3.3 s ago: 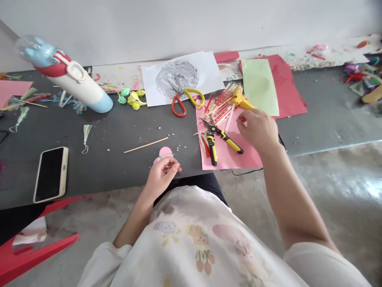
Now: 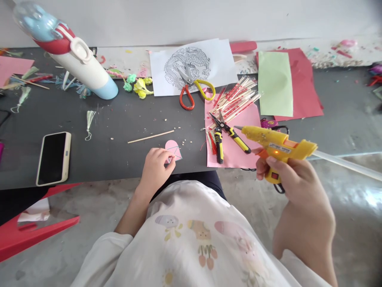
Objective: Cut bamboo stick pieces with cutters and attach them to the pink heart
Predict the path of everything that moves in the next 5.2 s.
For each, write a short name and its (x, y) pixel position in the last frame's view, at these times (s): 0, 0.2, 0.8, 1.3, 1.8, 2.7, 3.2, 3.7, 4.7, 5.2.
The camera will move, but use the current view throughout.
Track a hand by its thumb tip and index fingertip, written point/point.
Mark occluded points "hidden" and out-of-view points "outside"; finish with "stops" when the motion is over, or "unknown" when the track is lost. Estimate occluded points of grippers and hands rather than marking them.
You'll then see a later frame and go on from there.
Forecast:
yellow hot glue gun: (278, 147) (266, 152) (253, 149) (245, 142) (235, 138) (241, 137) (243, 134) (242, 134) (251, 142) (245, 145)
large pink paper sheet: (235, 129) (235, 129) (235, 129) (235, 129) (235, 129) (235, 128) (233, 126) (226, 129) stops
left hand: (172, 158)/(175, 161) (172, 158)/(174, 161) (177, 160)/(180, 162) (202, 171)/(204, 172) (210, 170)/(211, 171) (204, 168)/(206, 170) (199, 163)/(202, 164) (192, 158)/(193, 161) (217, 144)/(217, 147) (200, 149)/(199, 149)
right hand: (265, 157)/(257, 157) (256, 161)/(248, 162) (244, 157)/(239, 159) (226, 153)/(235, 149) (220, 152)/(232, 142) (227, 153)/(237, 142) (228, 148)/(239, 138) (230, 146)/(239, 137) (240, 152)/(243, 144) (235, 154)/(237, 147)

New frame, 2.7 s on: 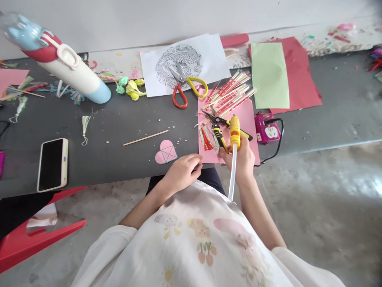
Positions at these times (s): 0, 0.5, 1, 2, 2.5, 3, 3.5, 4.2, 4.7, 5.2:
yellow hot glue gun: (235, 132) (236, 129) (235, 130) (243, 138) (237, 141) (231, 144) (230, 148) stops
large pink paper sheet: (227, 124) (225, 123) (219, 126) stops
left hand: (199, 166)/(201, 168) (194, 162)/(198, 163) (187, 157)/(188, 159) (212, 141)/(212, 145) (195, 147)/(194, 147) (194, 150)/(193, 149) (191, 148)/(191, 151) (192, 141)/(191, 145) (194, 141)/(194, 142) (195, 142)/(194, 144)
right hand: (223, 149)/(233, 138) (224, 144)/(234, 133) (225, 143)/(234, 133) (235, 148)/(237, 140) (230, 150)/(232, 143) (224, 154)/(225, 157) (222, 157)/(223, 164) (223, 158)/(223, 163) (223, 158)/(223, 164) (222, 158)/(219, 158)

